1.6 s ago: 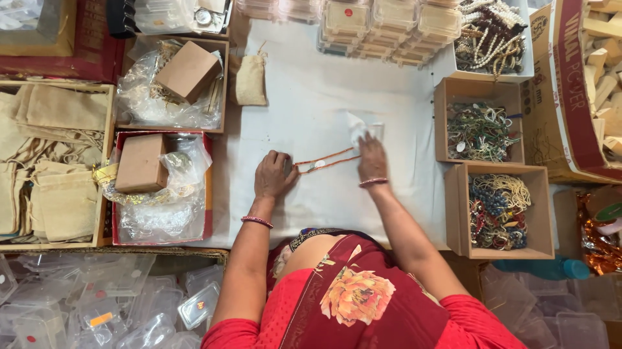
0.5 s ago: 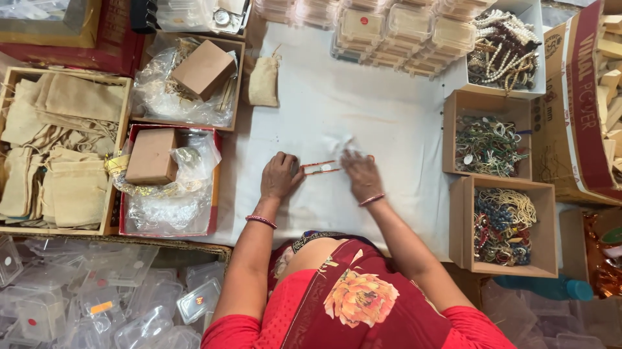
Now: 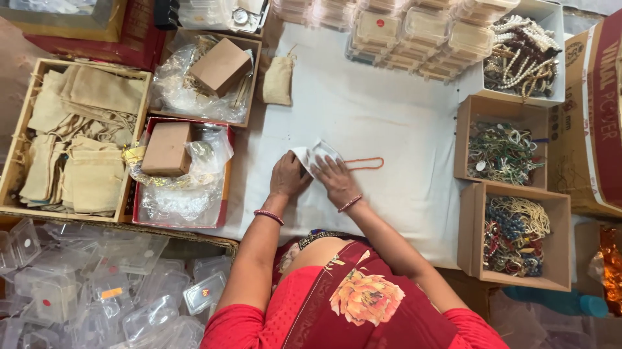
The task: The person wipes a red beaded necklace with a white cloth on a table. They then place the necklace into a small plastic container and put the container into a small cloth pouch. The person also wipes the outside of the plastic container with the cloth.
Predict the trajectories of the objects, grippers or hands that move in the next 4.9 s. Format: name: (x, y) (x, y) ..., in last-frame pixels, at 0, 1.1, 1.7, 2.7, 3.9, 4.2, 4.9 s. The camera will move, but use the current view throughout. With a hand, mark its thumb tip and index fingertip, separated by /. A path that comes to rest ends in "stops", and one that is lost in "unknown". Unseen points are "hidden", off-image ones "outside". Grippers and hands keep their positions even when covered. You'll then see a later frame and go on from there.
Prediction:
red beaded necklace: (362, 163) (336, 173) (358, 166) (370, 165) (343, 166) (338, 165) (336, 167)
white wiping cloth: (317, 155) (417, 167) (413, 145) (328, 150) (367, 140) (346, 151) (343, 156)
left hand: (312, 172)/(302, 159) (329, 158)/(330, 161) (311, 159)/(311, 156) (323, 176)/(322, 167) (321, 171)/(319, 169) (320, 171)/(318, 170) (318, 170)/(313, 170)
right hand: (338, 177)/(317, 161) (349, 158)/(348, 157) (397, 161)/(412, 142) (347, 170)/(331, 153) (371, 163)/(362, 149) (364, 172)/(351, 156) (363, 174)/(348, 159)

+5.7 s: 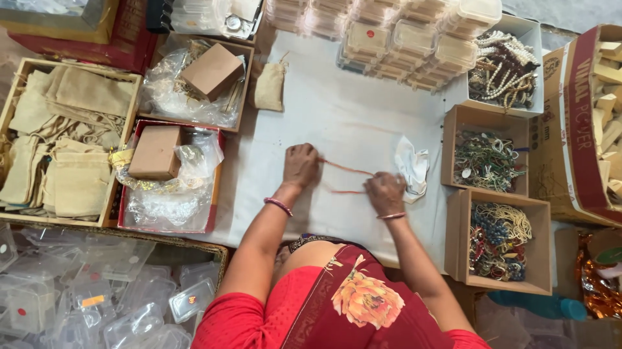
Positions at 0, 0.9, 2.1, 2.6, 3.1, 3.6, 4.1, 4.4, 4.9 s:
red beaded necklace: (346, 179) (318, 170) (339, 164) (331, 156) (329, 163) (323, 157) (330, 152) (320, 150) (333, 161)
white wiping cloth: (412, 168) (336, 141) (409, 151) stops
left hand: (317, 161)/(316, 157) (300, 172)/(291, 156) (308, 169)/(305, 165) (326, 148)/(330, 154) (330, 146)/(334, 158) (322, 145)/(325, 147) (324, 145)/(338, 153) (319, 160)/(321, 148) (333, 162)/(334, 166)
right hand: (365, 184)/(370, 181) (345, 164)/(334, 150) (367, 158)/(371, 141) (344, 150)/(345, 144) (335, 159)/(336, 157) (326, 170)/(328, 166) (331, 168)/(335, 162) (326, 173)/(331, 165) (341, 159)/(344, 156)

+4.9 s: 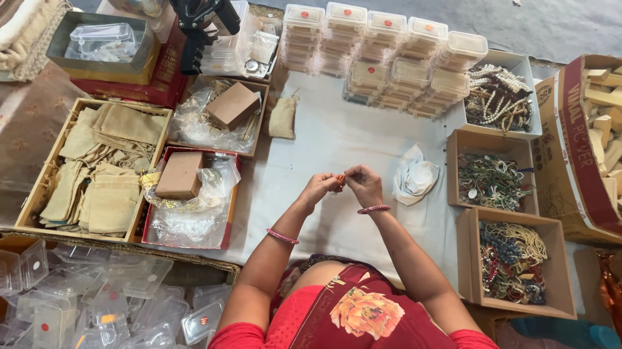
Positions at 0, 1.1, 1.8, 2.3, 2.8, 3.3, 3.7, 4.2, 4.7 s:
red beaded necklace: (340, 180) (336, 179) (335, 181) (334, 189) (348, 188) (346, 190) (346, 193) (330, 197) (335, 196)
small clear plastic bag: hidden hidden hidden hidden hidden hidden (191, 216) (310, 188) (326, 182)
left hand: (339, 179)/(341, 184) (334, 176)/(334, 174) (331, 177)/(335, 176) (325, 192)/(319, 184) (216, 220)/(212, 214) (213, 232)/(206, 225) (196, 216)/(184, 212) (309, 193)/(307, 183) (330, 185)/(328, 174)
right hand: (346, 176)/(349, 174) (344, 179)/(343, 175) (342, 184)/(341, 178) (339, 185)/(338, 179) (353, 185)/(353, 179) (350, 187)/(351, 181) (351, 189)/(351, 183) (334, 191)/(333, 184) (342, 184)/(334, 185)

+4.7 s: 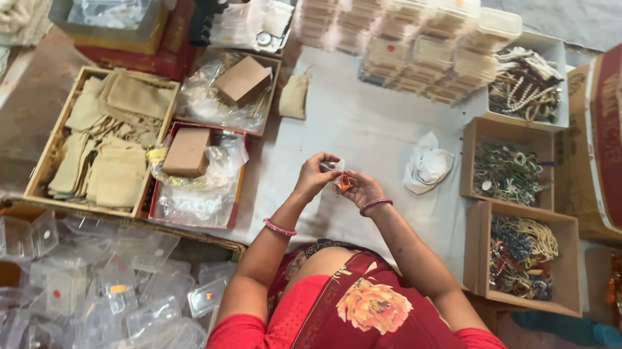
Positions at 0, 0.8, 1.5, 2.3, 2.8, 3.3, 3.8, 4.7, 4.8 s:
small clear plastic bag: (336, 169) (339, 179) (341, 184) (335, 180) stops
left hand: (340, 172)/(338, 161) (340, 179)/(339, 172) (351, 207)/(348, 167) (344, 184)/(339, 163) (342, 180)/(335, 170) (341, 178)/(337, 167) (342, 179)/(340, 170) (354, 194)/(337, 151) (351, 190)/(331, 148)
right hand: (352, 171)/(343, 172) (345, 178)/(341, 182) (345, 180)/(344, 182) (346, 167)/(345, 161) (339, 174)/(342, 170) (341, 172)/(341, 170) (340, 179)/(340, 177) (339, 183)/(340, 180) (350, 177)/(353, 175)

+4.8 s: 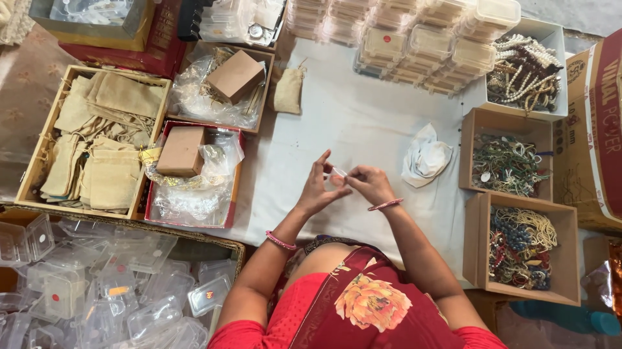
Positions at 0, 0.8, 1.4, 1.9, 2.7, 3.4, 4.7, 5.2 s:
red beaded necklace: (336, 180) hidden hidden hidden hidden hidden (352, 174) hidden
small clear plastic bag: (336, 177) (363, 156) (364, 165) (363, 170) (366, 169) (365, 169) (352, 168) (350, 170)
beige cloth pouch: hidden hidden hidden hidden (107, 177) (307, 156) (323, 154) (330, 157)
left hand: (350, 191)/(328, 149) (279, 179)/(274, 172) (112, 176)/(103, 174) (93, 176)/(74, 188) (113, 170)/(88, 173) (330, 187)/(330, 172) (338, 174)/(343, 158) (338, 178)/(343, 160)
right hand: (348, 177)/(351, 175) (347, 184)/(359, 154) (352, 189)/(361, 159) (354, 191)/(365, 160) (355, 190)/(367, 160) (355, 188)/(366, 160) (357, 166)/(361, 163) (355, 171)/(362, 164)

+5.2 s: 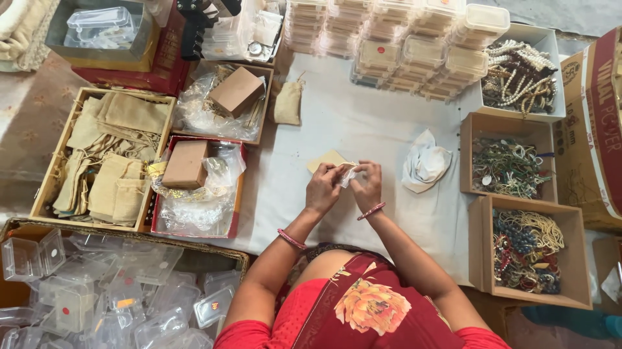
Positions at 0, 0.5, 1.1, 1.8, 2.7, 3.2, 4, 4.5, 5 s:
beige cloth pouch: (328, 163) (327, 167) (332, 179) (333, 177) (324, 192) (347, 177) (350, 169) (342, 185) (348, 149)
left hand: (338, 183)/(342, 166) (337, 183)/(343, 170) outside (303, 179)/(294, 157) (298, 179)/(292, 160) (186, 145)/(187, 129) (193, 99)/(179, 96) (342, 173)/(340, 165) (331, 158)/(335, 156)
right hand: (355, 176)/(361, 169) (342, 186)/(342, 177) (346, 189)/(347, 182) (344, 181)/(343, 176) (345, 185)/(344, 182) (363, 176)/(363, 171) (361, 172)/(364, 166) (352, 183)/(354, 161) (364, 162)/(362, 156)

